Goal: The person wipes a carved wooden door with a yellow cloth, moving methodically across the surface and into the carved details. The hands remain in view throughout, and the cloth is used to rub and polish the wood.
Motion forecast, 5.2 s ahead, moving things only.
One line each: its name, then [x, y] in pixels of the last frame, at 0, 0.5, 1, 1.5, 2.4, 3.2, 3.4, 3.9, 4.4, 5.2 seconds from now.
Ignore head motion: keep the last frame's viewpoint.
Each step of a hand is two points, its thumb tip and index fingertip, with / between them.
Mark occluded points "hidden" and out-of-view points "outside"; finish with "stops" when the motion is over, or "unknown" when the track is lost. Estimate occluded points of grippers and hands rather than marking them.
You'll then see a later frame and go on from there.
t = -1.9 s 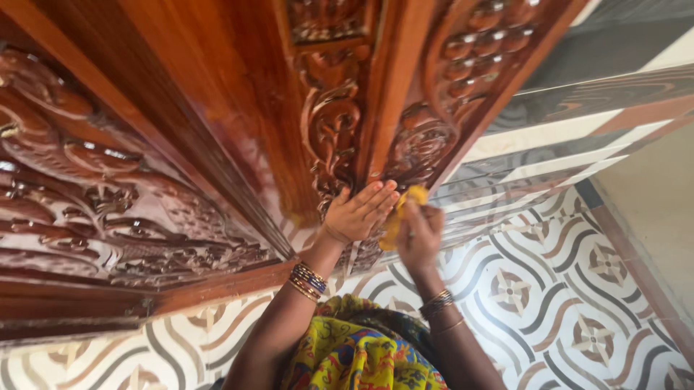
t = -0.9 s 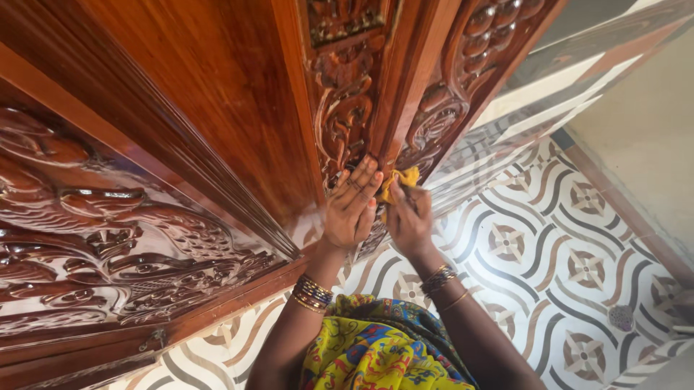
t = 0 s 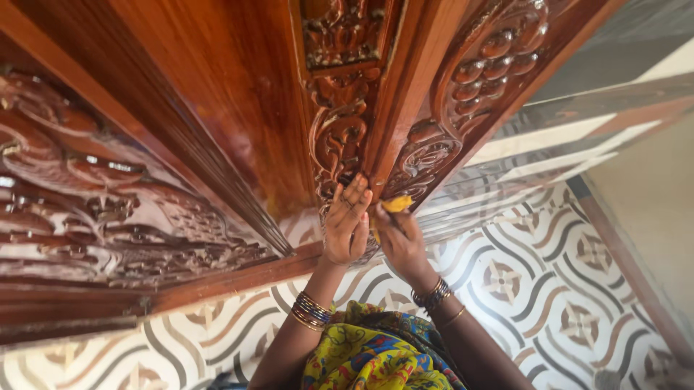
yellow cloth: [391, 208] [409, 229] [392, 230] [347, 255] [408, 199] [407, 160] [403, 158] [393, 166] [390, 175] [405, 179]
left hand: [361, 214]/[369, 190] [413, 242]/[396, 217] [364, 217]/[368, 210] [309, 217]/[315, 214] [402, 214]/[393, 174] [403, 169]/[401, 152] [407, 161]/[402, 144] [399, 168]/[394, 158] [396, 182]/[392, 174] [396, 175]/[395, 156]
right hand: [381, 224]/[377, 204] [418, 220]/[412, 212] [417, 222]/[416, 214] [369, 261]/[370, 245] [393, 206]/[411, 181] [443, 150]/[451, 136] [420, 154]/[435, 138] [423, 160]/[438, 140] [424, 163]/[436, 141] [424, 160]/[435, 146]

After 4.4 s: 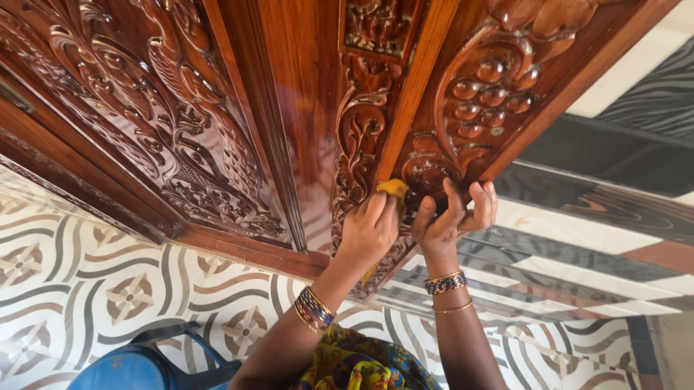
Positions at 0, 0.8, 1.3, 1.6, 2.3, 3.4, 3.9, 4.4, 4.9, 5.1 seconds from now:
yellow cloth: [391, 193] [400, 199] [408, 182] [394, 191] [407, 185] [425, 171] [427, 159] [428, 163] [426, 167] [432, 144]
left hand: [395, 202]/[394, 193] [394, 192]/[397, 171] [404, 174]/[400, 166] [393, 194]/[395, 181] [406, 175]/[402, 171] [416, 151]/[416, 136] [415, 158]/[414, 144] [418, 170]/[418, 153] [413, 176]/[414, 160] [425, 162]/[438, 129]
right hand: [428, 196]/[450, 180] [430, 193]/[447, 185] [433, 192]/[449, 184] [426, 192]/[459, 178] [431, 199]/[454, 174] [450, 186]/[449, 187] [415, 180]/[433, 168] [413, 181]/[429, 168] [415, 188]/[428, 171] [436, 168]/[443, 159]

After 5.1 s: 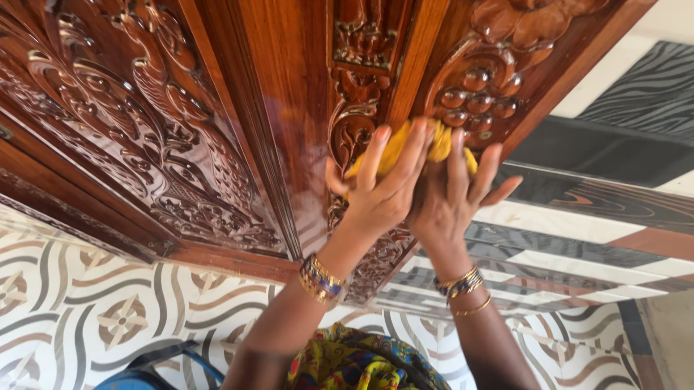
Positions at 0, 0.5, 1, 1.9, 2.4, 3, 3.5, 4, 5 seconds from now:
yellow cloth: [418, 146] [416, 139] [418, 125] [444, 105] [452, 96] [472, 115] [455, 130] [444, 146] [460, 128]
left hand: [413, 164]/[422, 132] [417, 155]/[412, 128] [413, 137]/[419, 103] [449, 126]/[447, 105] [483, 116]/[505, 73] [487, 119]/[510, 74] [467, 135]/[485, 96] [451, 169]/[460, 137] [434, 154]/[446, 117]
right hand: [423, 169]/[429, 160] [424, 170]/[431, 147] [419, 158]/[428, 127] [460, 135]/[475, 108] [481, 127]/[503, 105] [479, 158]/[519, 124] [496, 112]/[506, 96] [472, 152]/[478, 132] [472, 146]/[491, 120]

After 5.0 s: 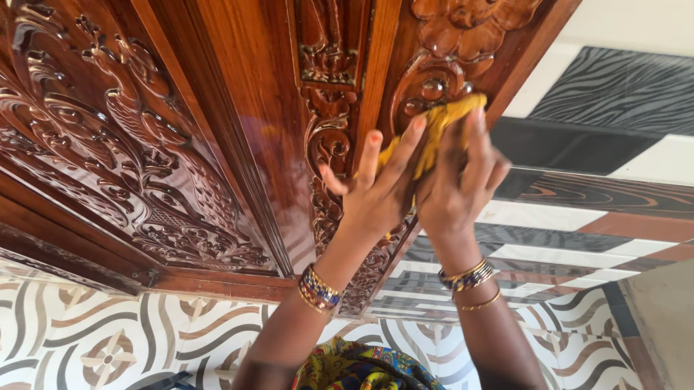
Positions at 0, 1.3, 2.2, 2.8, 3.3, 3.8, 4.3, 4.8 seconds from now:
yellow cloth: [429, 135] [411, 171] [409, 157] [408, 147] [400, 173] [405, 170] [405, 172] [406, 188]
left hand: [408, 161]/[416, 126] [394, 194]/[400, 171] [390, 175]/[389, 148] [394, 170]/[397, 147] [395, 200]/[393, 176] [402, 201]/[404, 178] [405, 198]/[407, 171] [405, 215]/[411, 189]
right hand: [442, 151]/[456, 126] [406, 194]/[413, 178] [422, 170]/[419, 154] [415, 170]/[413, 142] [406, 193]/[400, 175] [415, 190]/[411, 170] [415, 188]/[413, 170] [416, 204]/[414, 185]

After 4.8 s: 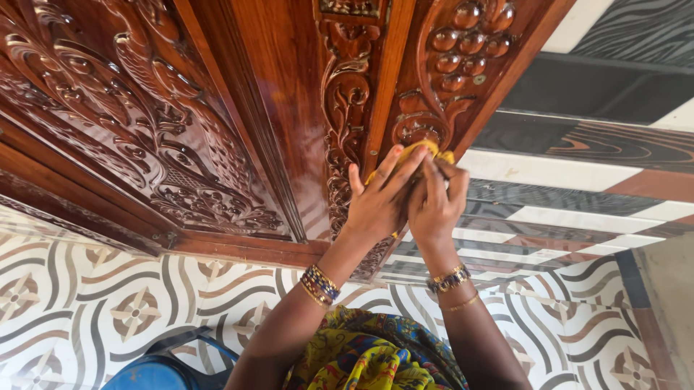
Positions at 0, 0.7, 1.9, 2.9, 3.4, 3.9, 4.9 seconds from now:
yellow cloth: [418, 155] [431, 153] [405, 175] [423, 156] [421, 152] [413, 153] [414, 159]
left hand: [414, 184]/[423, 157] [424, 184]/[429, 152] [398, 199]/[399, 175] [402, 177]/[408, 153] [411, 167]/[417, 139] [400, 171]/[397, 142] [403, 182]/[406, 162]
right hand: [427, 172]/[427, 151] [435, 174]/[436, 154] [406, 193]/[404, 177] [415, 170]/[415, 158] [427, 161]/[427, 144] [420, 166]/[419, 144] [418, 179]/[412, 157]

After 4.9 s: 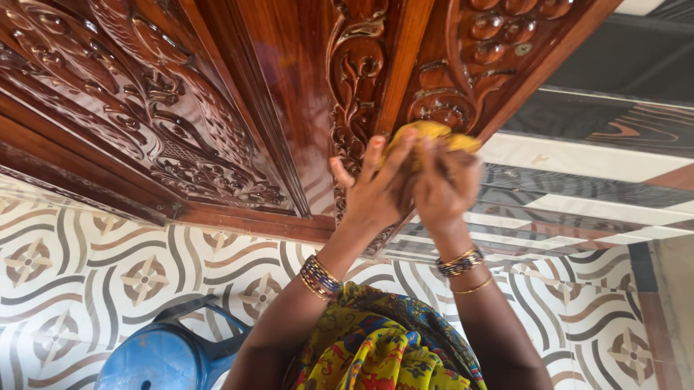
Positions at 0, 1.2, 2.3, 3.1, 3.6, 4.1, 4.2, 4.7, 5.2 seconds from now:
yellow cloth: [427, 141] [396, 161] [388, 227] [462, 204] [458, 211] [464, 218] [465, 215] [458, 182] [434, 155]
left hand: [413, 166]/[418, 143] [389, 187]/[397, 163] [424, 144]/[421, 83] [451, 154]/[453, 118] [461, 163]/[451, 117] [464, 156]/[451, 111] [462, 161]/[447, 113] [438, 132]/[426, 123] [422, 133]/[414, 77]
right hand: [431, 164]/[426, 138] [408, 189]/[407, 165] [428, 181]/[435, 177] [498, 157]/[502, 155] [489, 166]/[492, 162] [495, 167]/[496, 165] [494, 166]/[495, 164] [479, 122]/[491, 101] [461, 106]/[469, 88]

